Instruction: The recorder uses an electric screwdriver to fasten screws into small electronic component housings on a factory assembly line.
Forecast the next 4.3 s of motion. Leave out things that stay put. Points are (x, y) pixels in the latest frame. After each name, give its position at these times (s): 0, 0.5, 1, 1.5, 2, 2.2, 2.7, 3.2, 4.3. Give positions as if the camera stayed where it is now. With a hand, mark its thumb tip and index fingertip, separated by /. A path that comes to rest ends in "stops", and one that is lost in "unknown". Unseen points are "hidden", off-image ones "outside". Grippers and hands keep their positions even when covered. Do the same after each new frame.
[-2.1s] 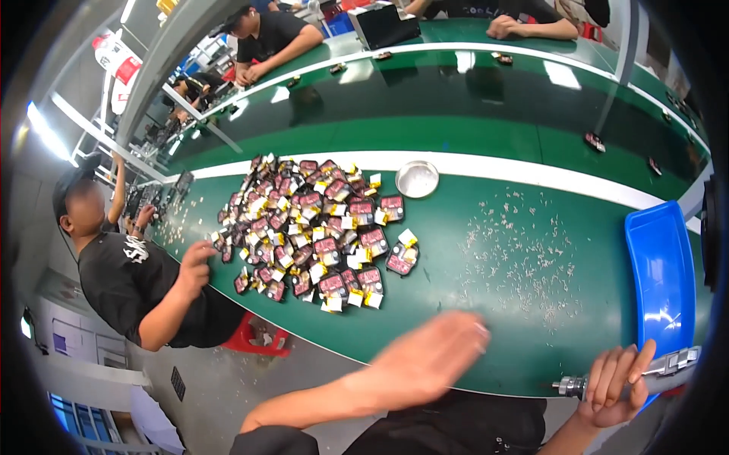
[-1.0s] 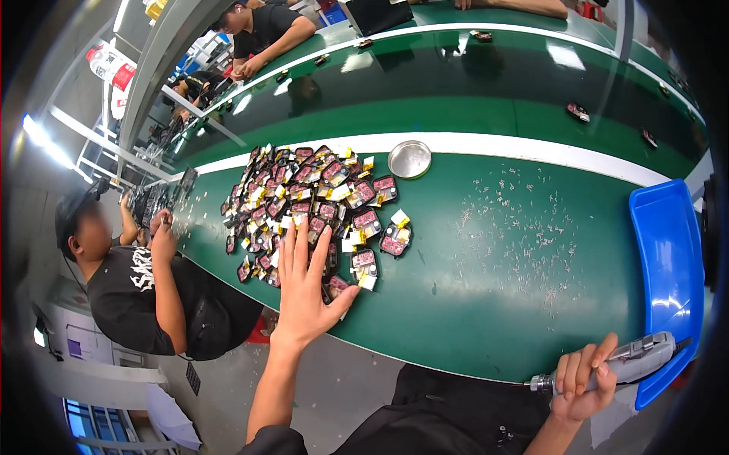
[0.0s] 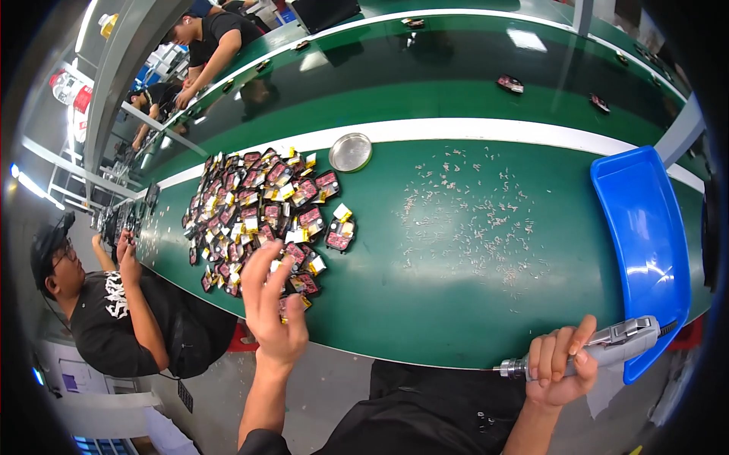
grey electric screwdriver: (583, 351) (605, 360) (626, 363) (607, 376) (604, 376) (607, 377) (613, 361) (613, 347) (598, 373)
small black and pink component housing: (510, 84) (510, 84) (510, 84) (510, 84) (510, 84) (510, 84) (510, 84) (452, 76) (516, 341)
left hand: (294, 289)/(289, 258) (384, 270)/(398, 257) (411, 301)/(422, 297) (491, 375)/(498, 379) (494, 374)/(494, 382) (494, 373)/(493, 376) (503, 352)/(502, 327) (444, 107)/(427, 80) (467, 362)/(495, 337)
right hand: (581, 350)/(577, 346) (613, 359)/(608, 355) (655, 358)/(650, 355) (639, 369)/(640, 362) (633, 372)/(628, 367) (630, 377)/(625, 372) (635, 348)/(627, 349) (618, 337)/(613, 333) (606, 374)/(599, 371)

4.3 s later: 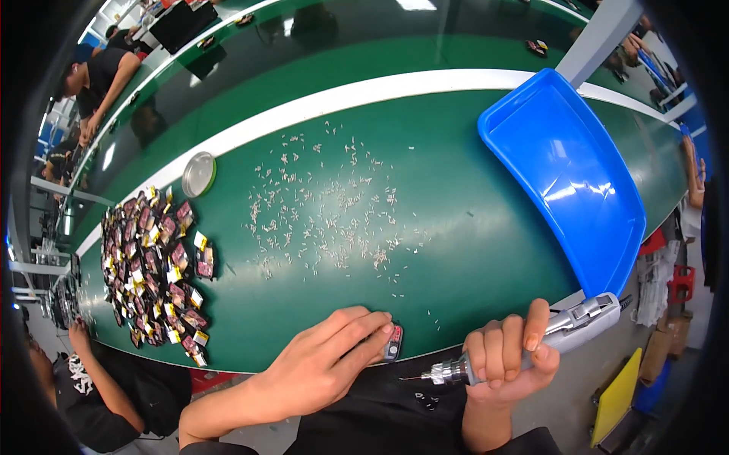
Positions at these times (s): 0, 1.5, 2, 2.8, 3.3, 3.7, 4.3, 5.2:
grey electric screwdriver: (530, 345) (493, 330) (487, 339) (509, 343) (504, 346) (499, 348) stops
left hand: (371, 358)/(387, 328) (373, 371)/(384, 346) (374, 372)/(384, 348) (386, 372)/(388, 345) (390, 370)/(388, 344) (384, 369)/(389, 344) stops
right hand: (541, 343)/(532, 342) (519, 321)/(507, 322) (518, 342)/(510, 340) (566, 318)/(545, 323) unknown

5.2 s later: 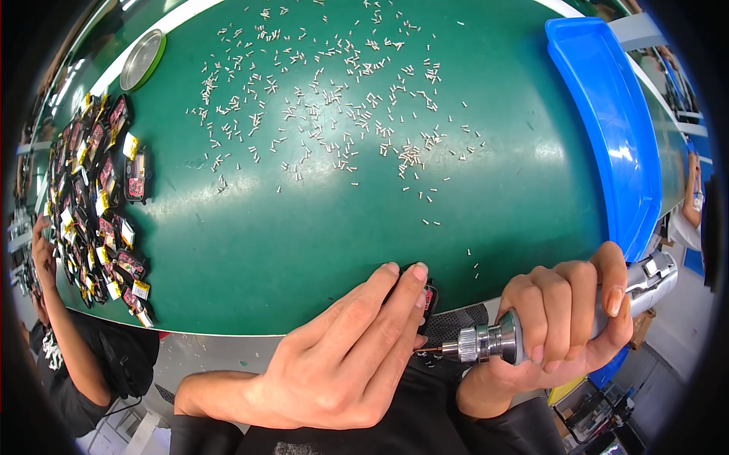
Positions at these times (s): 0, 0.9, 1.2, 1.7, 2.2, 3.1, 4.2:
grey electric screwdriver: (567, 322) (600, 318) (596, 311) (619, 377) (628, 300) (599, 283) (613, 349)
small black and pink component housing: (427, 299) (424, 299) (427, 296) (430, 299) (131, 190) hidden hidden
left hand: (394, 327)/(403, 295) (398, 327)/(401, 300) (402, 327)/(404, 302) (392, 329)/(390, 301) (183, 248)/(133, 214) (384, 246)/(418, 216) (413, 355)/(423, 353)
right hand: (631, 302)/(611, 299) (645, 332)/(630, 319) (636, 328)/(619, 317) (536, 424)/(561, 365) (643, 308)/(632, 299) (601, 280)/(588, 278) (657, 335)/(649, 331)

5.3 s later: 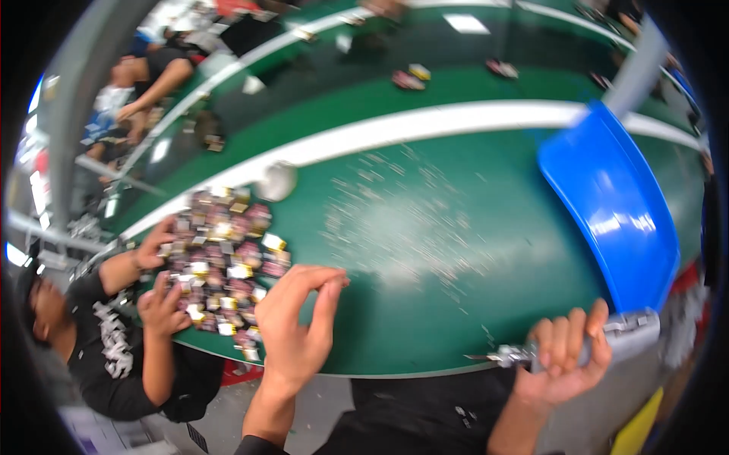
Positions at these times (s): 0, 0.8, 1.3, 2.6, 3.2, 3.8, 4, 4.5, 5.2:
grey electric screwdriver: (575, 346) (572, 328) (575, 332) (513, 386) (517, 382) (540, 372) (554, 376) (575, 383) (571, 382)
small black and pink component housing: (213, 141) (209, 144) (336, 213) (471, 350) (465, 350) hidden hidden hidden hidden
left hand: (331, 275)/(331, 266) (223, 155)/(213, 143) (337, 248)/(353, 210) (439, 364)/(446, 346) (439, 374)/(455, 349) (298, 301)/(295, 272) (408, 333)/(422, 310) (447, 334)/(465, 307) (461, 336)/(481, 316)
right hand: (602, 329)/(595, 331) (575, 313)/(569, 310) (580, 318)/(574, 320) (492, 388)/(481, 386) (510, 380)/(503, 378) (549, 363)/(542, 363) (555, 371)/(549, 368) (580, 377)/(573, 377) (577, 374)/(570, 373)

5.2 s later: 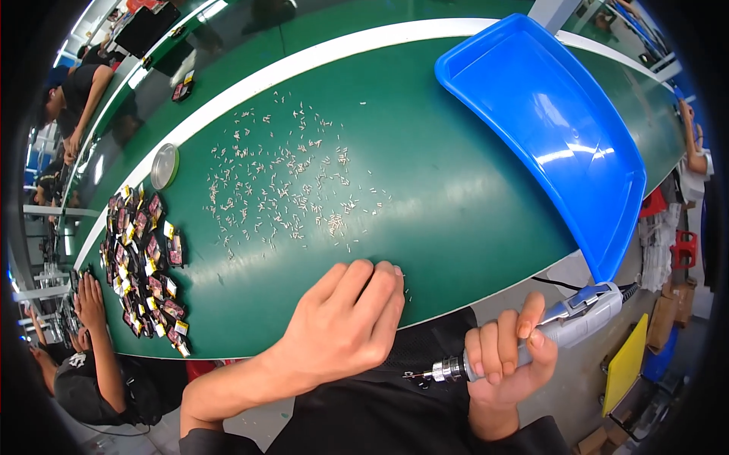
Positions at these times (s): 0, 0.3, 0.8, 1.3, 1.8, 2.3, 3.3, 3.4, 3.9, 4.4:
grey electric screwdriver: (530, 344) (524, 341) (541, 345) (525, 341) (435, 369) (446, 372) (438, 346) (426, 348) (463, 376) (508, 302)
small black and pink component housing: (182, 89) (182, 89) (178, 97) (335, 285) (368, 323) (373, 330) (382, 339) (382, 337) (384, 336) hidden
left hand: (374, 298)/(389, 271) (355, 301)/(367, 268) (185, 106)/(172, 100) (330, 319)/(335, 276) (347, 341)/(357, 310) (351, 353)/(355, 324) (354, 361)/(361, 336) (356, 359)/(361, 333) (371, 362)/(369, 331) (185, 286)/(165, 258)
right hand: (537, 333)/(526, 331) (531, 324)/(521, 327) (535, 329)/(527, 329) (525, 327)/(511, 329) (414, 368)/(405, 365) (417, 385)/(412, 380) (427, 371)/(444, 352) (390, 375)/(423, 357) (410, 406)/(436, 379) (507, 290)/(499, 291)

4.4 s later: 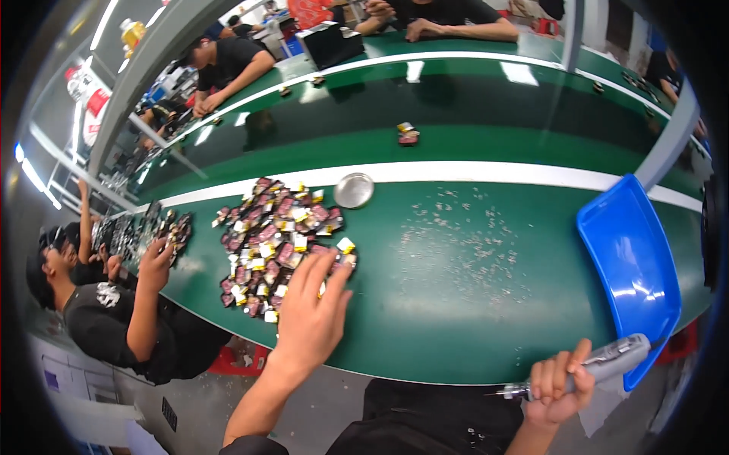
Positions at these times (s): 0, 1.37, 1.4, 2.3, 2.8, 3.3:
grey electric screwdriver: (578, 373) (604, 398) (605, 397) (594, 396) (603, 369) (609, 337)
left hand: (342, 294)/(347, 265) (478, 386)/(475, 392) (477, 385)/(474, 393) (497, 393)/(492, 400) (478, 357)/(481, 354) unknown
right hand: (580, 365)/(575, 366) (609, 397)/(600, 395) (611, 396)/(602, 394) (618, 390)/(612, 386) (621, 358)/(616, 354) (623, 319)/(610, 315)

